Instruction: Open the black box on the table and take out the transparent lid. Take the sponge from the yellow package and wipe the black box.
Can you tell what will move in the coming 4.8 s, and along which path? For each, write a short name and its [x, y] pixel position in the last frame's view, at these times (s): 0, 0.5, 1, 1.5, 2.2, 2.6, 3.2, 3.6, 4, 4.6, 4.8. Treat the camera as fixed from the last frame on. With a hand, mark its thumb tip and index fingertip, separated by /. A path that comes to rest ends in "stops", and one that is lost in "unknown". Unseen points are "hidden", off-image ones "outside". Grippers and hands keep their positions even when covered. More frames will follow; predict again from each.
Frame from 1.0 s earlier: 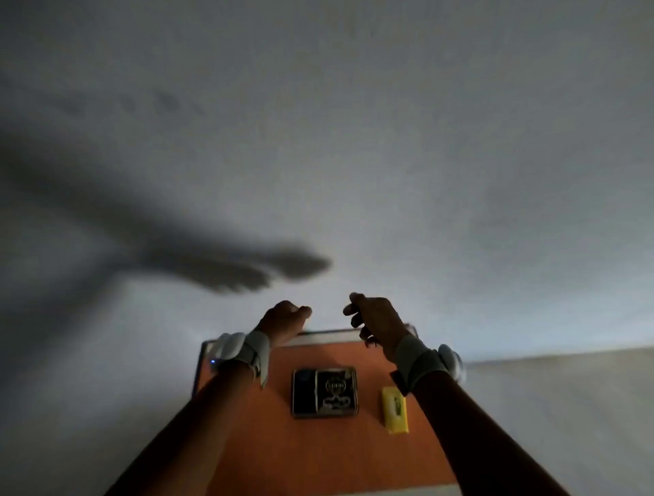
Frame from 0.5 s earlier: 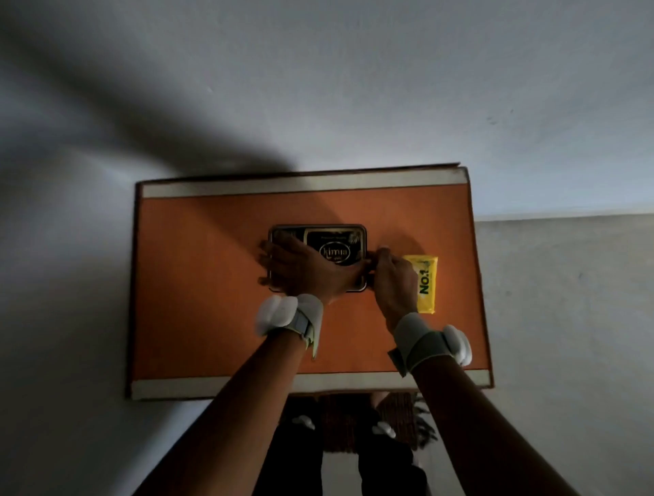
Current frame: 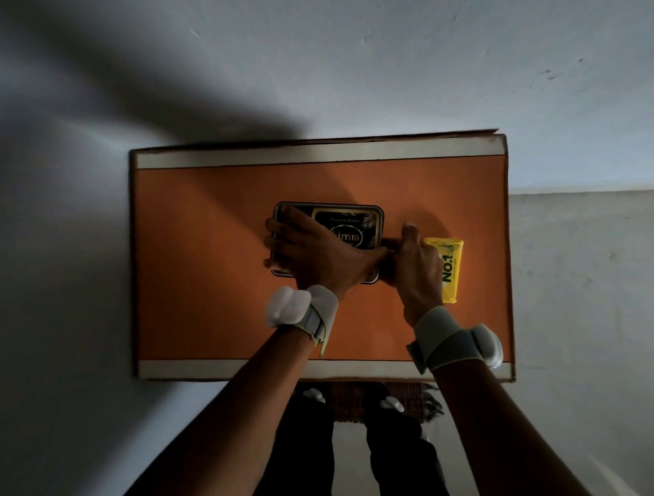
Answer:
transparent lid with black and gold label: [327, 240] [325, 236] [222, 241] [234, 247] [234, 247] [234, 247] [234, 247] [234, 247] [234, 247] [232, 245] [223, 222]
yellow No.1 package: [443, 269] [443, 269] [443, 269] [442, 262] [332, 326] [330, 320] [308, 303] stops
light green oval sponge: hidden hidden hidden hidden hidden hidden [388, 303] [338, 242] [333, 245] hidden hidden
left hand: [394, 245]/[286, 209] [358, 242]/[326, 222] [190, 242]/[186, 231] [201, 265]/[187, 263] [321, 329]/[317, 325] [318, 318]/[310, 319] [302, 307]/[283, 293] [283, 262]/[281, 260] [287, 259]/[285, 259] [207, 246]/[185, 233] [174, 222]/[181, 228]
right hand: [408, 219]/[380, 251] [384, 233]/[373, 255] [391, 232]/[388, 245] [416, 279]/[464, 268] [340, 348]/[345, 298] [366, 320]/[365, 307] [409, 308]/[410, 289] [343, 229]/[352, 219] [354, 231]/[363, 227] [263, 212]/[270, 213] [238, 169]/[247, 188]

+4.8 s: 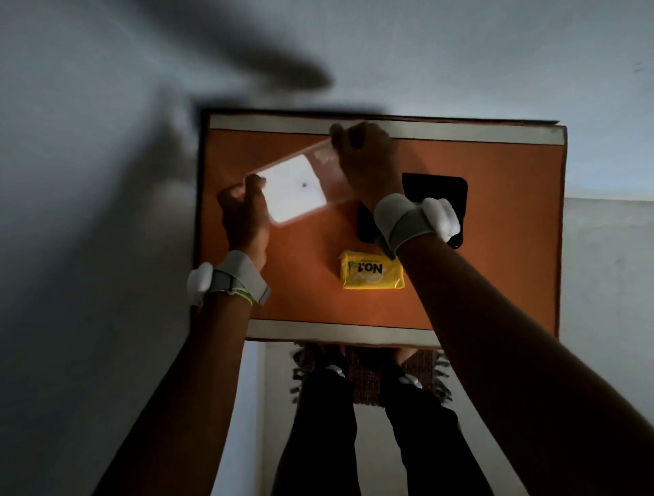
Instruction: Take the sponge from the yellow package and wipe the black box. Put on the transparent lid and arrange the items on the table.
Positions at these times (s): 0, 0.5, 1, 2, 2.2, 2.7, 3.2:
transparent lid with black and gold label: [304, 182] [409, 196] [412, 207] [411, 206] [410, 211] stops
left hand: [260, 177]/[253, 188] [365, 215]/[344, 186] [365, 218]/[359, 195] [372, 169]/[372, 173] [370, 181]/[367, 179] [367, 230]/[357, 212] [374, 280]/[346, 262]
right hand: [334, 128]/[336, 149] [448, 218]/[464, 198] [457, 210]/[467, 195] [456, 177]/[458, 177] [459, 191]/[456, 195] [439, 230]/[448, 221] [440, 261]/[441, 258]

